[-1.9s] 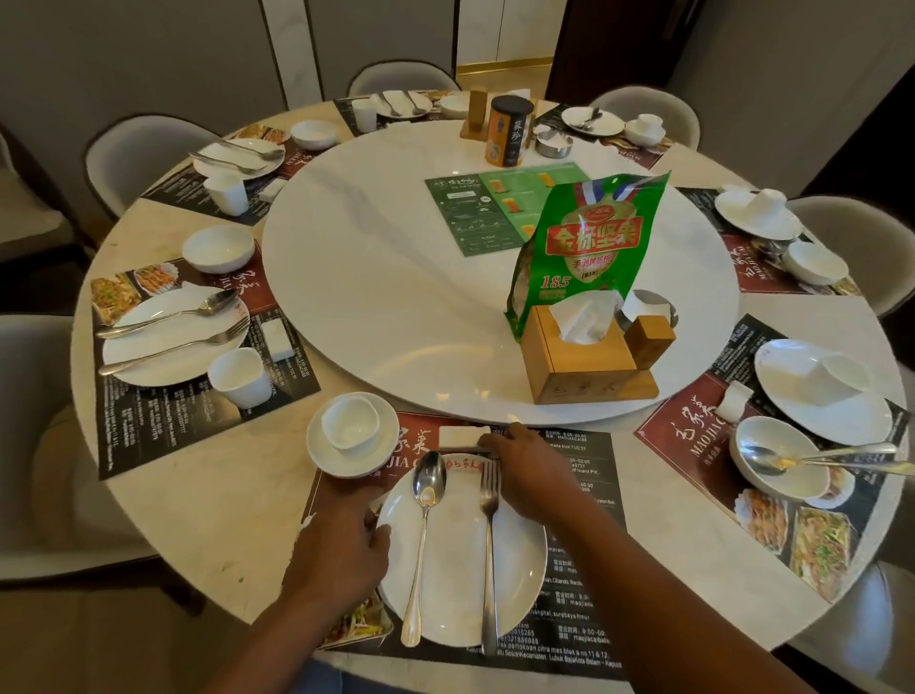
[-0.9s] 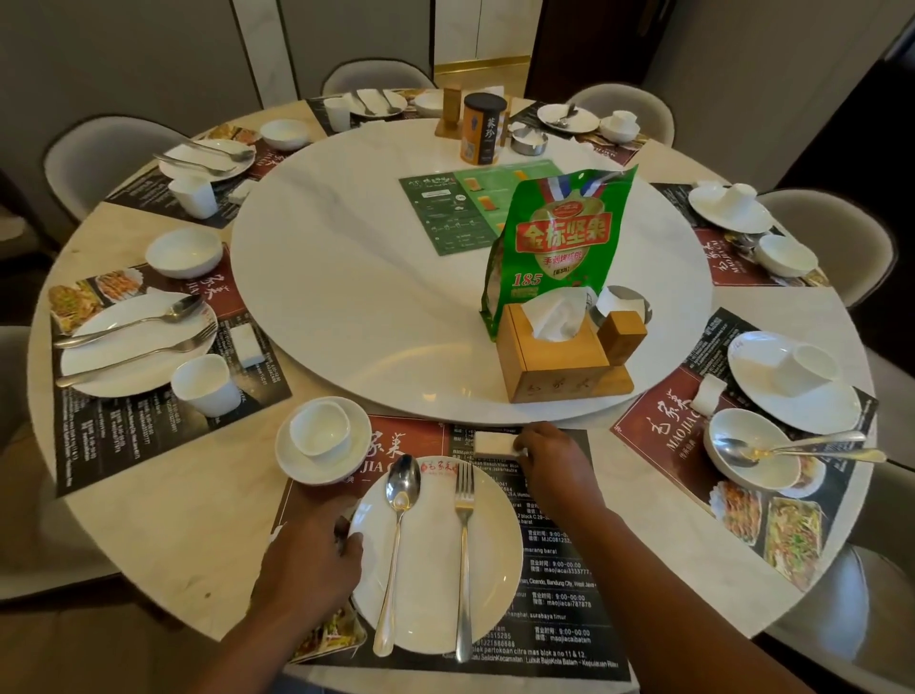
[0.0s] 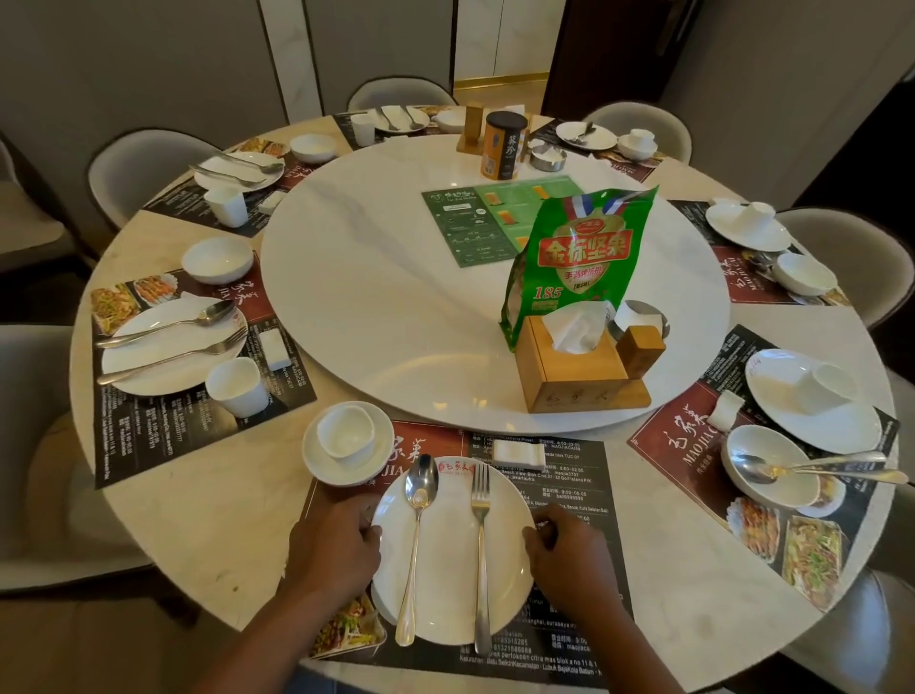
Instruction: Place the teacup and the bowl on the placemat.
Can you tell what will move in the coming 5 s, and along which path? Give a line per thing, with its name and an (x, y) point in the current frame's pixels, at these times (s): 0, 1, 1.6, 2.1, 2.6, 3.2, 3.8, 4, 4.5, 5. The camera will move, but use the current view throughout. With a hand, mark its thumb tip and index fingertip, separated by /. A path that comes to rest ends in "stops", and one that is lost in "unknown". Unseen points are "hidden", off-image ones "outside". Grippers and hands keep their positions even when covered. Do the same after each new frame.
white teacup: (346, 434) (342, 434) (448, 408) (582, 468) (594, 473) stops
left hand: (386, 526)/(387, 497) (305, 485)/(284, 448) (321, 463)/(308, 424) (343, 460)/(316, 417) (411, 497)/(398, 446) (383, 545)/(376, 499) (382, 547)/(381, 530) stops
right hand: (525, 528)/(528, 514) (325, 462)/(364, 404) (435, 427)/(466, 381) (561, 506)/(586, 439) (578, 500)/(593, 437) (579, 499)/(592, 438) (581, 513)/(619, 430) (594, 541)/(617, 503) (532, 558)/(536, 524) (532, 557)/(539, 525)

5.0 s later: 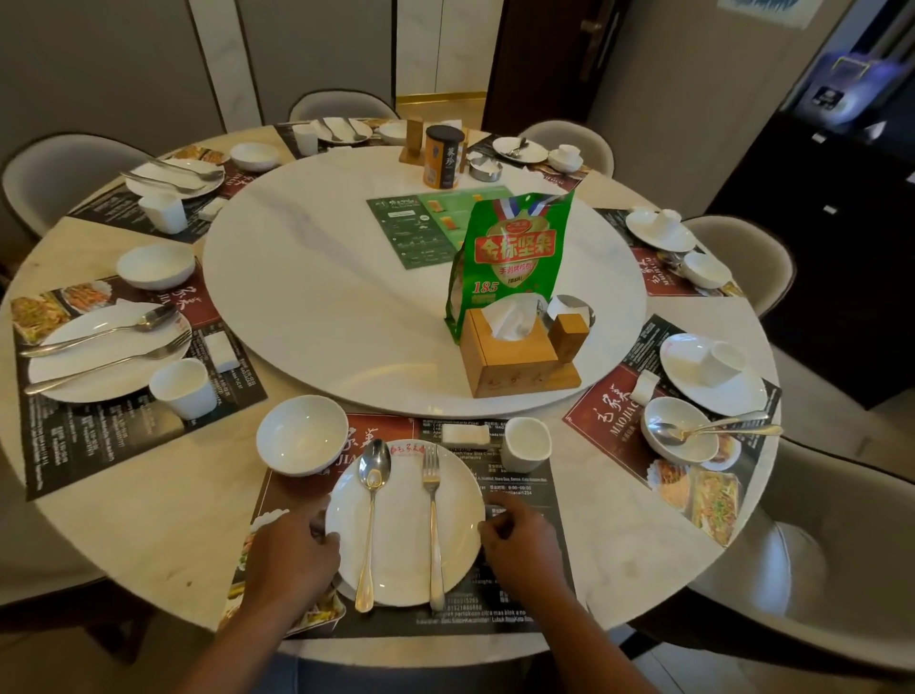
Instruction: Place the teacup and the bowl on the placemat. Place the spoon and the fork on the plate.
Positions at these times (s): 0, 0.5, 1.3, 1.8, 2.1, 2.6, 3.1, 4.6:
white dinner plate: (405, 522) (433, 510) stops
small white bowl: (681, 431) (681, 431) (681, 431) (681, 431) (681, 431) (689, 428) (656, 427) (646, 411)
metal spoon: (706, 432) (706, 432) (706, 432) (706, 432) (706, 432) (711, 431) (675, 433) (662, 419)
metal fork: (719, 424) (719, 424) (719, 424) (719, 424) (719, 424) (725, 422) (690, 426) (681, 428)
left hand: (336, 529)/(333, 509) (421, 491)/(416, 462) (682, 465)/(666, 440) (659, 406)/(643, 393) (654, 408)/(641, 403) (691, 433)/(679, 416) (658, 442)/(650, 424) (741, 408)/(730, 400)
right hand: (479, 523)/(484, 495) (610, 514)/(601, 505) (802, 434)/(794, 429) (770, 344)/(762, 330) (764, 338)/(756, 333) (711, 383)/(690, 374) (677, 406)/(652, 392) (722, 348)/(706, 344)

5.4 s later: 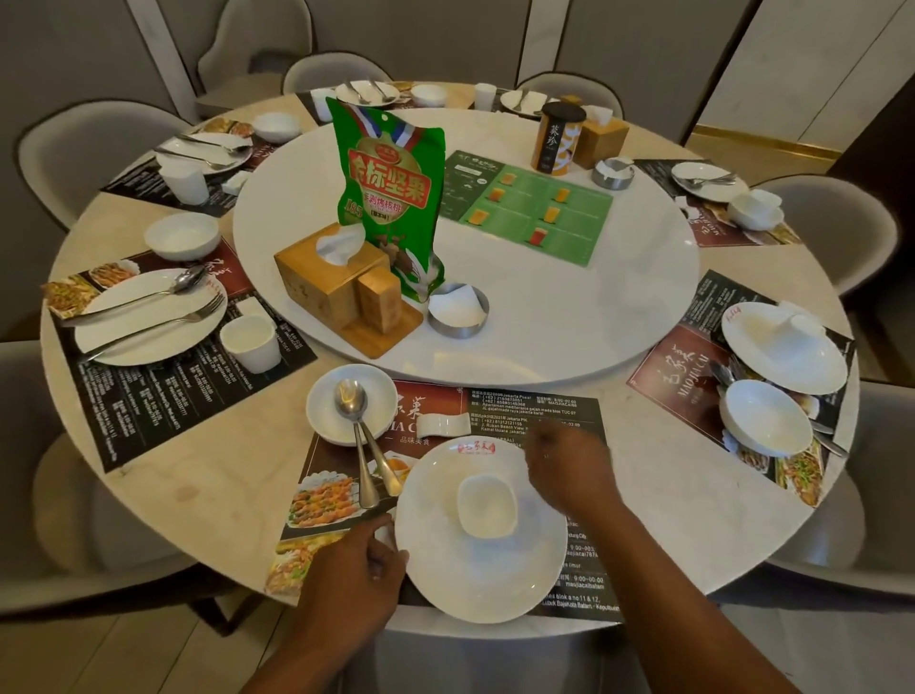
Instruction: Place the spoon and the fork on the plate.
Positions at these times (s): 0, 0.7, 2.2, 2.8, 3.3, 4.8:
white dinner plate: (480, 528) (479, 531) (475, 529) (477, 528) (477, 528) (469, 492)
white teacup: (486, 507) (486, 508) (509, 483) (576, 417) stops
white chopstick rest: (443, 425) (492, 412) (509, 404) stops
left hand: (411, 551)/(400, 517) (404, 520)/(411, 524) (414, 520)/(404, 504) (411, 514)/(413, 511) (410, 514)/(408, 506) (410, 516)/(397, 478)
right hand: (534, 443)/(532, 447) (515, 413)/(516, 409) (492, 519)/(506, 440) (569, 445)/(582, 383) (570, 446)/(583, 383) (538, 510)/(547, 472)

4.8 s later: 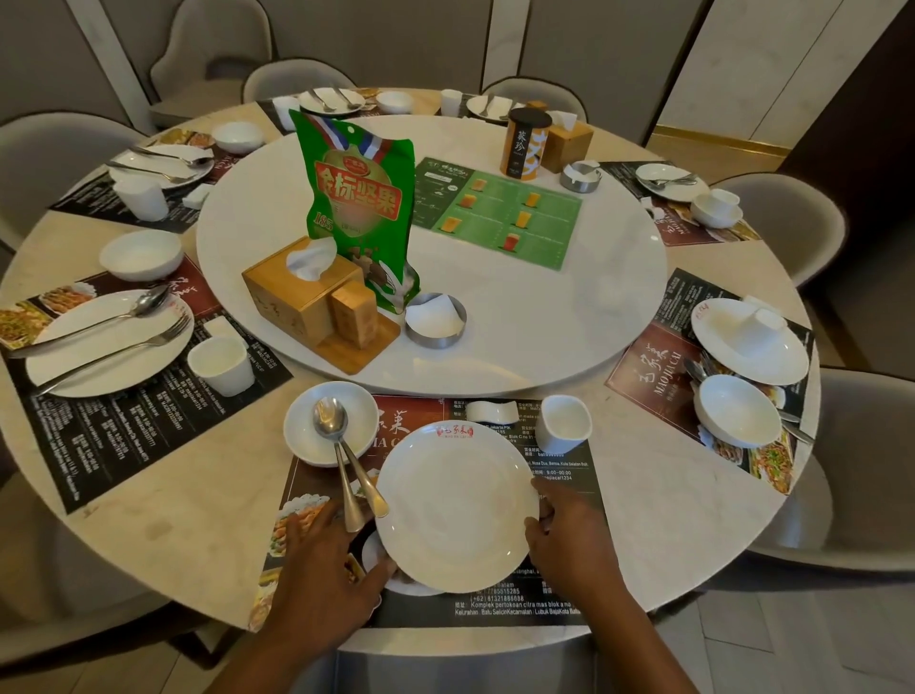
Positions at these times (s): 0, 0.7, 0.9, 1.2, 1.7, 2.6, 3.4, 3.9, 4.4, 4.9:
metal spoon: (347, 452) (347, 452) (347, 452) (347, 452) (347, 452) (329, 464) (419, 498) (421, 493) (422, 497) (419, 505)
metal fork: (343, 471) (343, 471) (343, 471) (343, 471) (343, 471) (371, 464) (486, 500) stops
left hand: (398, 536)/(382, 497) (388, 540)/(377, 511) (389, 538)/(379, 507) (390, 538)/(381, 507) (329, 549)/(322, 504) (336, 500)/(346, 496) (413, 529)/(412, 523) (419, 536)/(409, 512) (424, 536)/(422, 504) (429, 530)/(423, 498)
right hand: (526, 518)/(532, 479) (517, 519)/(527, 479) (518, 518)/(528, 477) (520, 519)/(528, 481) (390, 466)/(389, 456) (384, 459)/(371, 458) (499, 530)/(492, 504) (471, 534)/(479, 509) (471, 532)/(477, 502) (470, 533)/(474, 495)

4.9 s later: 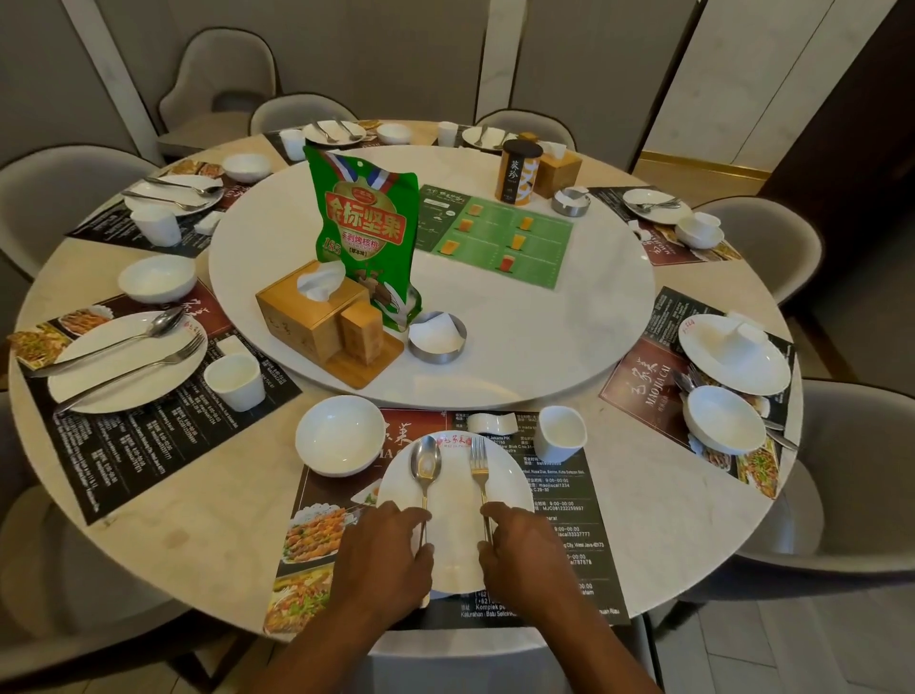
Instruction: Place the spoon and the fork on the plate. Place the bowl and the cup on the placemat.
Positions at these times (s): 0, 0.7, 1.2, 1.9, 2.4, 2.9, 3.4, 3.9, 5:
small white bowl: (723, 421) (723, 421) (723, 421) (723, 421) (723, 421) (723, 421) (723, 421) (719, 421) (651, 389)
left hand: (435, 534)/(428, 505) (415, 519)/(403, 487) (396, 527)/(379, 495) (389, 550)/(374, 524) (475, 529)/(464, 504) (731, 501)/(716, 470) (717, 412)/(685, 403) (714, 417)/(688, 406) (657, 402)/(632, 396)
right hand: (474, 537)/(477, 501) (501, 520)/(510, 481) (521, 523)/(528, 496) (558, 568)/(555, 539) (685, 546)/(673, 511) (858, 510)/(827, 487) (834, 416)/(815, 408) (753, 420)/(719, 390) (708, 368)/(684, 348)

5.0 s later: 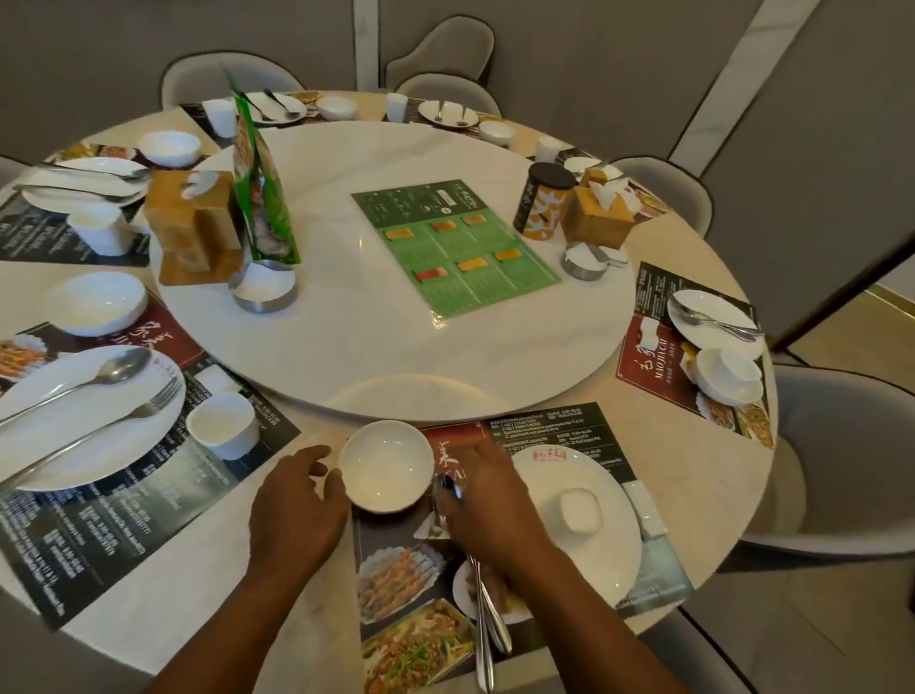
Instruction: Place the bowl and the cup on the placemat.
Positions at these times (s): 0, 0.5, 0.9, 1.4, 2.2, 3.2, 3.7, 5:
white teacup: (575, 515) (575, 515) (575, 515) (575, 515) (584, 493) (615, 417) (610, 421) (623, 431)
metal spoon and fork: (479, 580) (479, 580) (511, 585) (473, 557) (461, 508) (461, 508) (461, 508) (467, 568)
left hand: (338, 471)/(327, 446) (430, 563)/(437, 560) (434, 576)/(433, 562) (428, 562)/(430, 551) (540, 478)/(526, 481) (526, 478)/(511, 459) (495, 515)/(475, 496) (444, 553)/(443, 557)
right hand: (438, 485)/(444, 446) (484, 577)/(479, 561) (467, 593)/(468, 541) (448, 578)/(446, 549) (582, 519)/(580, 457) (610, 444)/(608, 388) (608, 449)/(599, 391) (488, 571)/(478, 565)

